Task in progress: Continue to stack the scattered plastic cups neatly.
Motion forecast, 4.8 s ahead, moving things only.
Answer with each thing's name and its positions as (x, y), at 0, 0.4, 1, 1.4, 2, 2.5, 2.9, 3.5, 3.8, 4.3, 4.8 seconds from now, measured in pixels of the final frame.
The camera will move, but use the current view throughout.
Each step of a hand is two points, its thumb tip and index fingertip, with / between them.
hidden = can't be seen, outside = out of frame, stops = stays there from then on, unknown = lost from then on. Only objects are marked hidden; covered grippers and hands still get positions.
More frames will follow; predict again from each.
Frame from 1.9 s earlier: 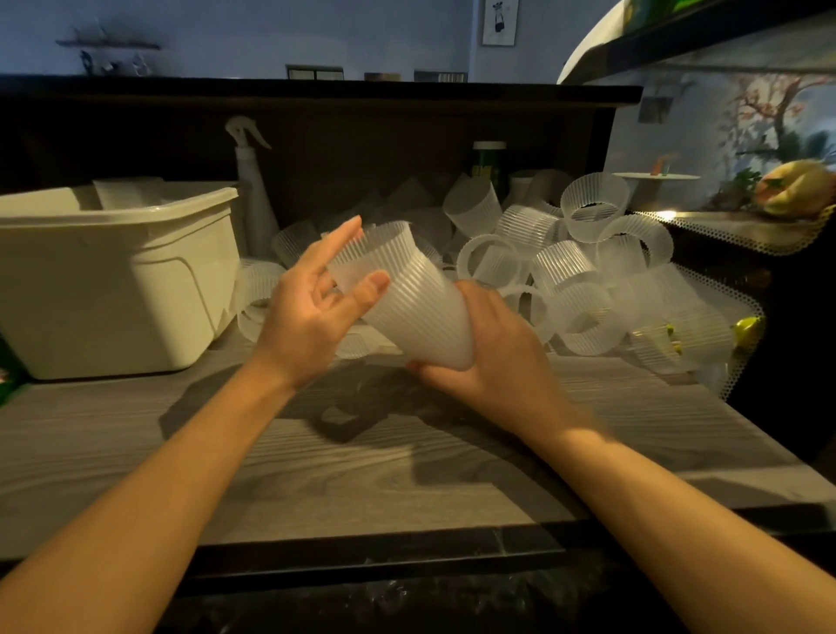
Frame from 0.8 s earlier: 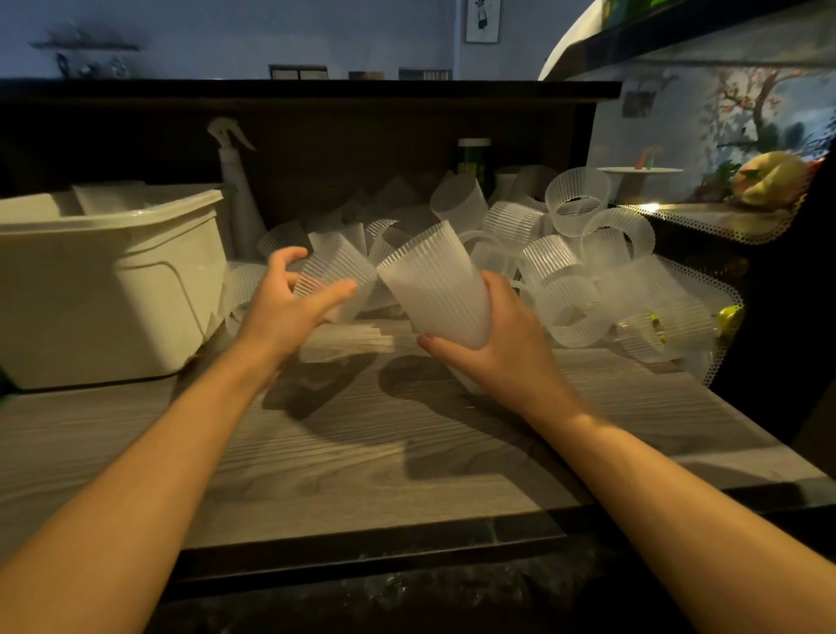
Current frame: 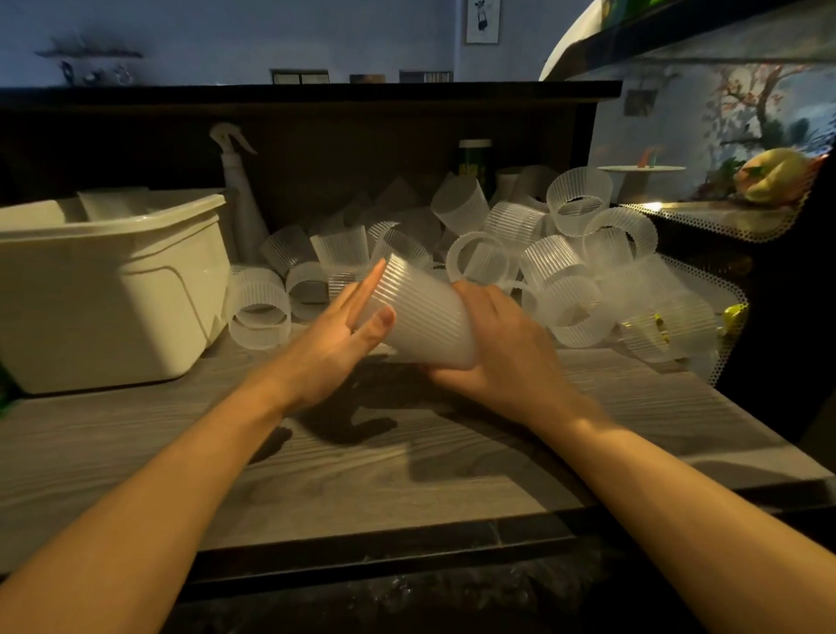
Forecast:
tall stack of translucent ribbed plastic cups: (438, 324) (425, 314) (461, 288) (470, 287) (439, 304) (460, 284) (487, 277) (475, 278) (468, 281) (447, 295) (467, 284)
translucent ribbed plastic cup: (259, 309) (259, 309) (276, 285) (277, 236) (374, 240) hidden hidden hidden hidden hidden hidden
translucent ribbed plastic cup: (341, 251) (341, 251) (341, 251) (341, 251) (341, 251) (341, 251) (341, 251) (322, 213) (324, 210) (394, 239) hidden
left hand: (395, 308)/(387, 259) (293, 276)/(259, 252) (294, 293)/(240, 259) (278, 226)/(222, 210) (382, 255)/(351, 213) (402, 265)/(392, 220) (362, 234)/(300, 207) (345, 220)/(286, 201) (335, 202)/(296, 191) (387, 227)/(382, 192) (410, 234)/(412, 200)
right hand: (421, 369)/(449, 289) (413, 363)/(445, 282) (437, 318)/(480, 279) (446, 320)/(496, 275) (421, 352)/(460, 281) (442, 327)/(486, 276) (466, 306)/(519, 271) (454, 311)/(507, 271) (446, 321)/(500, 269) (439, 344)/(478, 278) (449, 331)/(497, 272)

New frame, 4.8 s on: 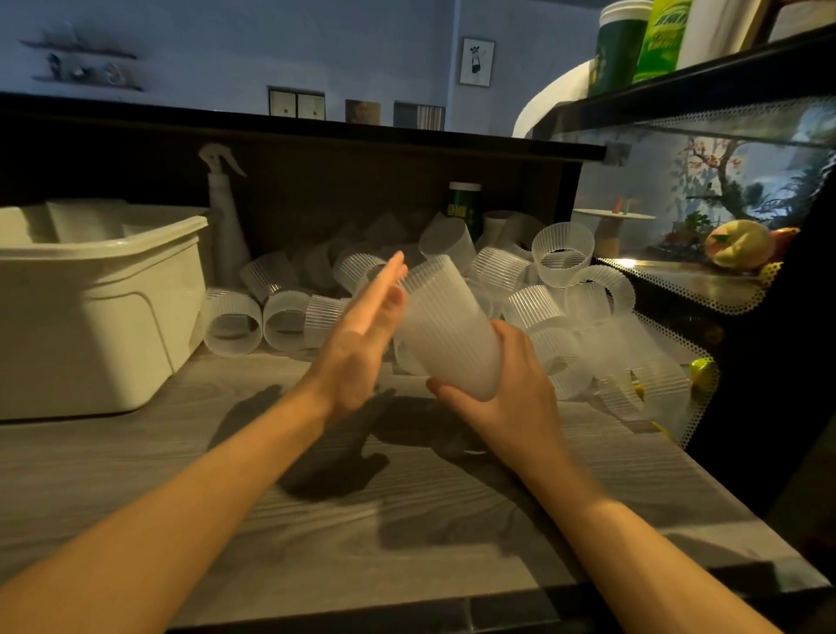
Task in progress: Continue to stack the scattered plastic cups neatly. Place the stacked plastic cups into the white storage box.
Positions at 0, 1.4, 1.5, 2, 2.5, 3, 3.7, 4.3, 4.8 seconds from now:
tall stack of translucent ribbed plastic cups: (451, 333) (445, 334) (430, 341) (442, 332) (401, 298) (236, 122) outside (26, 220) (49, 240)
left hand: (397, 286)/(401, 246) (338, 249)/(342, 238) (354, 263)/(349, 241) (388, 278)/(392, 255) (336, 253)/(374, 248) (143, 48)/(190, 27) outside (12, 200)/outside (27, 239)/outside
right hand: (429, 382)/(481, 323) (429, 380)/(481, 318) (417, 392)/(466, 321) (423, 385)/(471, 318) (396, 329)/(428, 284) (236, 183)/(277, 119) outside/(44, 109) (47, 250)/(73, 216) (56, 254)/(82, 240)

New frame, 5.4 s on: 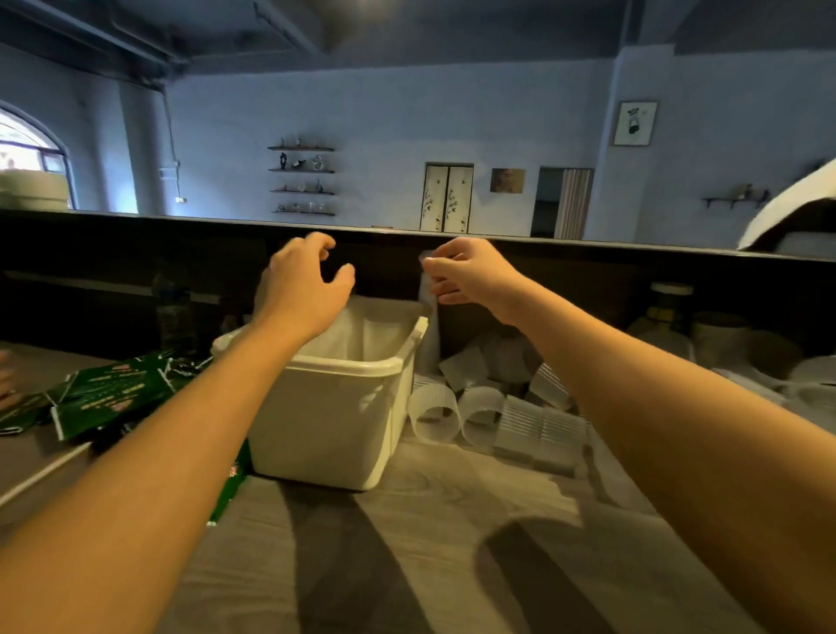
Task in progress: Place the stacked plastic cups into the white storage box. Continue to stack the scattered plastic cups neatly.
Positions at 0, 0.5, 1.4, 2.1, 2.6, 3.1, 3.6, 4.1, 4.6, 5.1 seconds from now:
translucent ribbed plastic cup stack: hidden (730, 459) (730, 459) (734, 470) (716, 486) (738, 469) (794, 475) outside outside outside
translucent ribbed plastic cup: hidden (647, 478) (647, 478) (653, 423) (697, 415) (738, 453) hidden hidden hidden hidden
translucent ribbed plastic cup: (665, 363) (665, 363) (665, 363) (665, 363) (665, 363) (665, 363) (665, 363) (665, 363) (691, 353) (772, 483)
left hand: (348, 262)/(330, 237) (567, 390)/(560, 371) (659, 492)/(625, 433) (627, 398)/(602, 363) (667, 400)/(633, 364) (704, 424)/(669, 387) (683, 433)/(678, 408) (680, 400)/(643, 333) (713, 364)/(674, 312) (797, 483)/(758, 418)
right hand: (424, 264)/(430, 256) (687, 345)/(690, 340) (674, 463)/(718, 409) (674, 476)/(732, 395) (651, 486)/(698, 416) (673, 470)/(712, 423) (716, 456)/(754, 419) (828, 496)/outside (800, 499)/outside (752, 535)/(820, 456)

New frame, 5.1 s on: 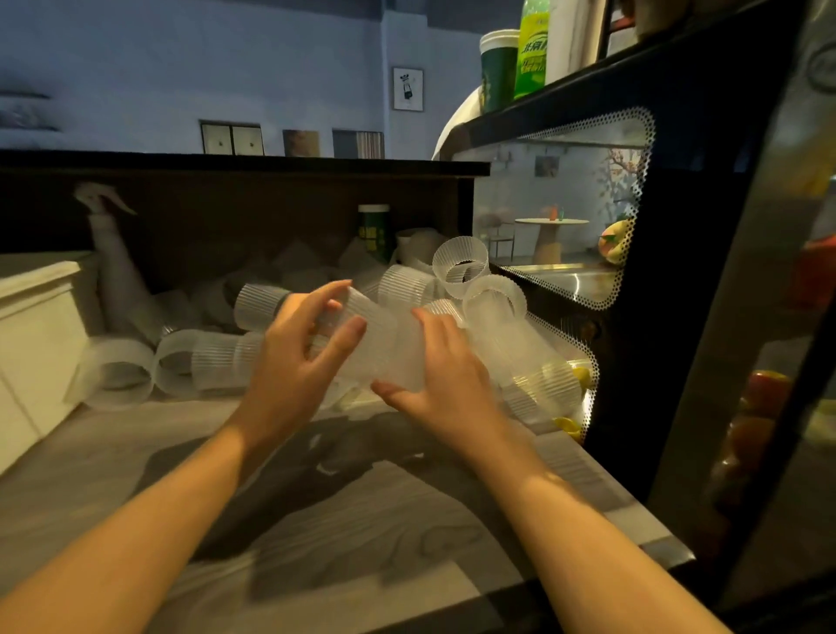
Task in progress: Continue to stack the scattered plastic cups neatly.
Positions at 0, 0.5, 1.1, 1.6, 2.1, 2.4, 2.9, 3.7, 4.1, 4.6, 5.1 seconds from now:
translucent ribbed plastic cup stack: (398, 350) (382, 365) (396, 349) (382, 365) (378, 373) (460, 380) (545, 421) (555, 423) (559, 428) (575, 437) (578, 431)
translucent ribbed plastic cup: hidden hidden hidden hidden hidden hidden (459, 386) (533, 370) (542, 390) hidden hidden
translucent ribbed plastic cup: hidden hidden hidden hidden hidden hidden hidden hidden hidden (520, 363) (502, 350)
left hand: (356, 319)/(351, 279) (350, 344)/(367, 307) (338, 366)/(295, 318) (299, 315)/(313, 298) (353, 348)/(348, 299) (348, 343)/(348, 327) (468, 344)/(436, 379) (560, 383)/(525, 320) (558, 400)/(536, 334) (490, 349)/(477, 383) (506, 338)/(484, 356)
right hand: (371, 380)/(411, 304) (349, 404)/(384, 328) (369, 372)/(419, 310) (348, 403)/(387, 322) (348, 419)/(374, 332) (428, 414)/(476, 339) (515, 446)/(557, 388) (521, 446)/(562, 396) (525, 444)/(562, 397) (541, 454)/(589, 412) (543, 452)/(589, 411)

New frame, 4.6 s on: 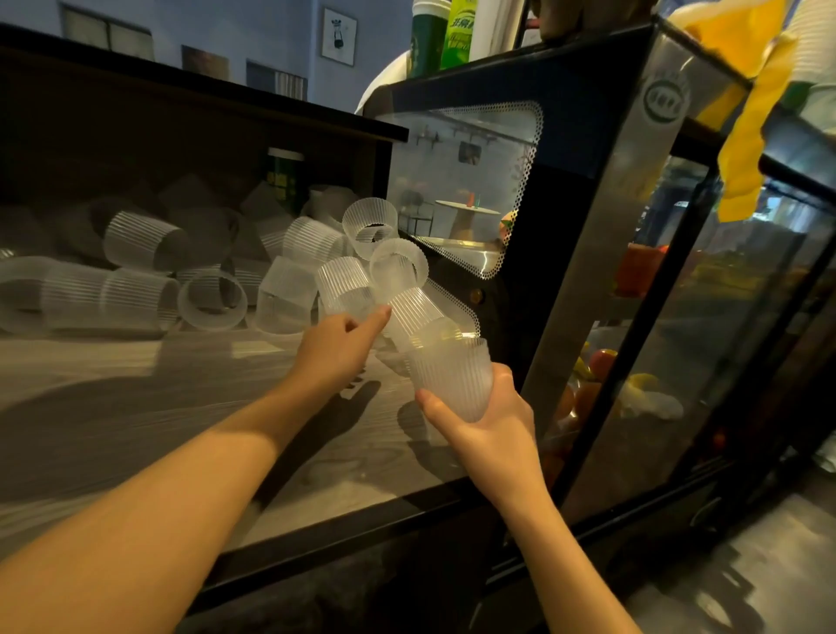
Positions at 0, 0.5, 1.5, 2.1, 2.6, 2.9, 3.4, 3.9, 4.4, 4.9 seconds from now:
translucent ribbed plastic cup stack: (452, 382) (455, 377) (421, 379) (431, 382) (442, 378) (437, 379) (434, 380) (448, 384) (496, 389) (484, 390)
translucent ribbed plastic cup: (415, 320) (401, 308) (367, 305) hidden hidden hidden hidden hidden hidden hidden
translucent ribbed plastic cup: hidden hidden hidden hidden (340, 331) (339, 294) (415, 330) hidden hidden hidden
translucent ribbed plastic cup: hidden hidden hidden hidden hidden hidden hidden hidden (419, 360) (389, 333)
left hand: (389, 305)/(376, 337) (406, 297)/(385, 315) (366, 272)/(363, 260) (419, 314)/(438, 295) (365, 347)/(333, 316) (360, 282)/(339, 265) (434, 331)/(413, 273) (428, 326)/(445, 309) (431, 304)/(399, 341) (391, 310)/(378, 316)
right hand: (422, 394)/(467, 363) (423, 392)/(467, 363) (392, 419)/(440, 350) (402, 421)/(449, 348) (410, 401)/(459, 360) (405, 407)/(454, 359) (404, 417)/(450, 356) (419, 406)/(464, 348) (460, 398)/(506, 367) (442, 400)/(495, 369)

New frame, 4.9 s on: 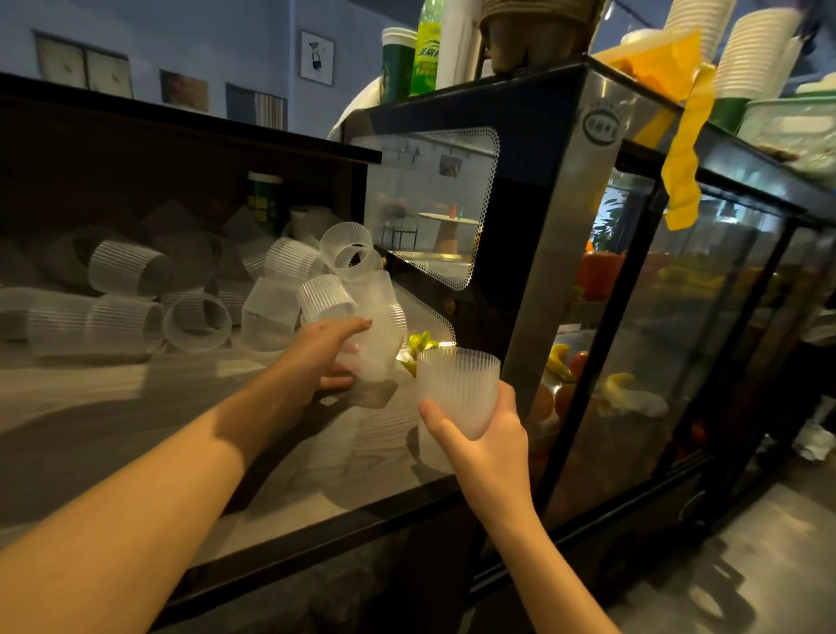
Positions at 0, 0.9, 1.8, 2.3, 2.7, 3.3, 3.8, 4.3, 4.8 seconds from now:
translucent ribbed plastic cup stack: (457, 395) (335, 351) (399, 332) (397, 332) (378, 335) (343, 359) (372, 339) (397, 333) (392, 334)
translucent ribbed plastic cup: (370, 345) (302, 318) hidden hidden hidden hidden hidden hidden hidden
translucent ribbed plastic cup: (346, 250) (346, 250) (346, 250) (346, 233) (293, 266) (315, 326) hidden hidden hidden
left hand: (370, 324)/(359, 330) (319, 300)/(309, 266) (349, 272)/(315, 229) (363, 249)/(327, 203) (301, 259)/(285, 232) (327, 332)/(314, 277) (304, 293)/(317, 285) (331, 283)/(310, 325) (336, 286)/(322, 310)
right hand: (418, 406)/(468, 374) (320, 389)/(349, 320) (365, 340)/(412, 326) (365, 345)/(409, 325) (345, 355)/(395, 319) (317, 395)/(353, 317) (341, 358)/(389, 316) (362, 341)/(413, 322) (359, 345)/(409, 324)

